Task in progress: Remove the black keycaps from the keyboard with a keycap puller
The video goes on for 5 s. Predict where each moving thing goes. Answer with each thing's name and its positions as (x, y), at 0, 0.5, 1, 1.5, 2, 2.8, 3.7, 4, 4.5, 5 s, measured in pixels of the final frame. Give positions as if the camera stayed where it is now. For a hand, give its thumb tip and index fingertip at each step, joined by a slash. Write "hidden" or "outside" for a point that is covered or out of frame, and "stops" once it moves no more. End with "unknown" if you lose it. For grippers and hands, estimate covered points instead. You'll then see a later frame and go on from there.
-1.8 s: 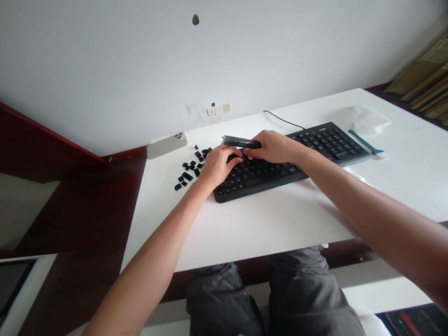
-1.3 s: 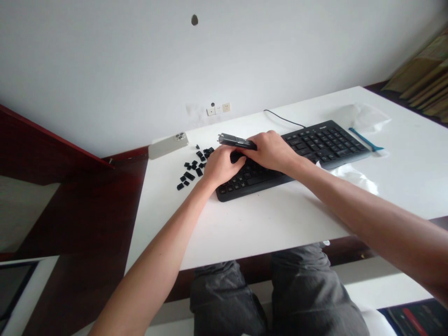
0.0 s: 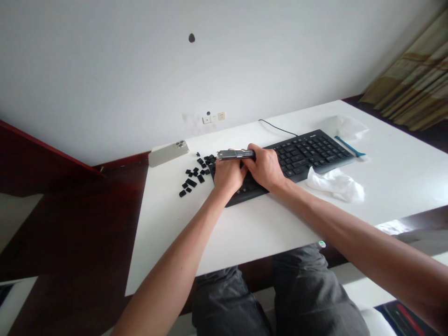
black keycap puller: (237, 155) (266, 135) (281, 152) (279, 152) (273, 151) (255, 163) (262, 158) (262, 155) (257, 159) (246, 149)
black keycap: hidden (227, 154) (211, 156) hidden hidden hidden hidden hidden hidden hidden
left hand: (244, 162)/(244, 159) (237, 154)/(238, 155) (218, 157)/(214, 160) (228, 166)/(228, 164) (214, 158)/(210, 160) (243, 169)/(240, 171) (242, 171)/(242, 172) stops
right hand: (244, 156)/(248, 161) (254, 139)/(259, 153) (254, 139)/(257, 155) (254, 140)/(257, 155) (254, 143)/(257, 158) (249, 157)/(254, 166) (249, 160)/(256, 169) (251, 161)/(255, 170) (247, 163)/(253, 166) (245, 155)/(254, 162)

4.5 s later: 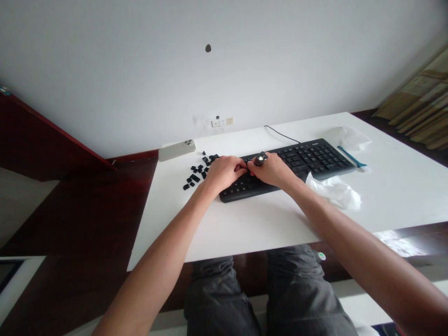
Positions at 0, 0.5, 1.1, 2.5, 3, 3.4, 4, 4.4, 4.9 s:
black keycap puller: (259, 161) (249, 151) (264, 146) (278, 141) (271, 147) (267, 152) (265, 143) (270, 148) (269, 152)
left hand: (244, 171)/(245, 171) (245, 169)/(246, 170) (246, 172)/(247, 170) (245, 161)/(245, 163) (245, 171)/(245, 170) stops
right hand: (249, 165)/(255, 168) (247, 156)/(256, 164) (250, 154)/(252, 160) (253, 157)/(257, 163) (252, 163)/(257, 169) (250, 165)/(255, 174) (248, 163)/(255, 170) (250, 166)/(254, 170) (248, 169)/(255, 175)

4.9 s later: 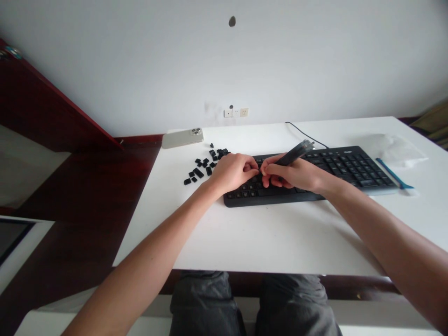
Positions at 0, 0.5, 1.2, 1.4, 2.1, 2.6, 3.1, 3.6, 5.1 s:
black keycap puller: (292, 156) (295, 160) (289, 165) (288, 166) (283, 171) (279, 174) (276, 185) (279, 187) (278, 199)
right hand: (262, 172)/(269, 181) (264, 169)/(265, 173) (270, 170)/(276, 171) (272, 167)/(277, 170) (270, 171)/(274, 173) (269, 169)/(270, 174) (277, 172)/(270, 177) (272, 175)/(270, 179) (269, 178)/(269, 184)

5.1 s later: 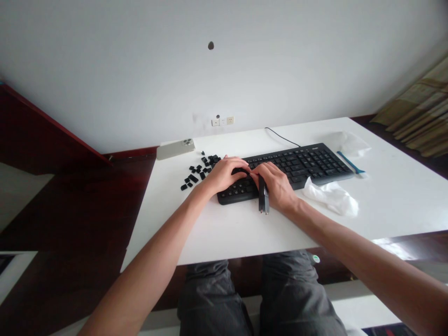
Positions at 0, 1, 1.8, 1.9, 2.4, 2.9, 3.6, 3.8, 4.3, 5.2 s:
black keycap puller: (263, 192) (267, 183) (265, 164) (267, 165) (264, 165) (255, 163) (256, 168) (255, 161) (255, 163) (256, 166)
left hand: (247, 173)/(251, 174) (231, 166)/(239, 168) (233, 177)/(241, 179) (233, 177)/(241, 180) (233, 177)/(239, 180) (230, 174)/(235, 171) stops
right hand: (254, 176)/(254, 181) (252, 174)/(253, 180) (249, 169)/(251, 172) (249, 170)/(252, 173) (247, 171)/(251, 175) (248, 175)/(246, 176) stops

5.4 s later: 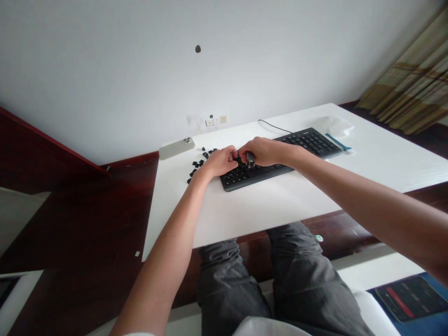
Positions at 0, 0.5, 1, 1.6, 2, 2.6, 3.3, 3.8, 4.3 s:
black keycap puller: (250, 160) (248, 165) (253, 178) (254, 189) (253, 188) (254, 188) (255, 189) (256, 191) (260, 184)
left hand: (232, 164)/(235, 160) (235, 164)/(235, 161) (236, 171)/(241, 167) (240, 166)/(244, 166) (242, 166)/(242, 166) (245, 163)/(244, 166) (248, 162)/(245, 168) (250, 161)/(245, 169) (240, 157)/(248, 160)
right hand: (253, 159)/(244, 164) (247, 163)/(245, 167) (252, 168)/(247, 169) (245, 173)/(246, 175) (245, 173)/(247, 176) (250, 175)/(250, 179) (253, 177)/(251, 179) (254, 178)/(253, 181) (249, 169)/(254, 173)

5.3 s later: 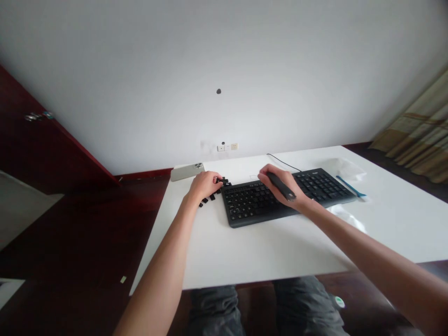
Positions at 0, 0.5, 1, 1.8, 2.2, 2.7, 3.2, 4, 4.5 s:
black keycap puller: (279, 185) (281, 184) (280, 181) (272, 175) (273, 177) (269, 180) (269, 181) (264, 173) (265, 175)
left hand: (221, 183)/(223, 181) (257, 193)/(256, 185) (260, 200)/(258, 187) (261, 200)/(255, 184) (263, 199)/(255, 178) (261, 197)/(256, 181) (259, 197)/(257, 186) (257, 196)/(258, 189) (256, 196)/(259, 189)
right hand: (260, 177)/(265, 181) (265, 177)/(269, 182) (265, 179)/(270, 185) (274, 183)/(265, 184) (276, 183)/(266, 184) (269, 185)/(263, 186) (267, 182)/(267, 185) (263, 180)/(269, 183) (262, 181)/(267, 184)

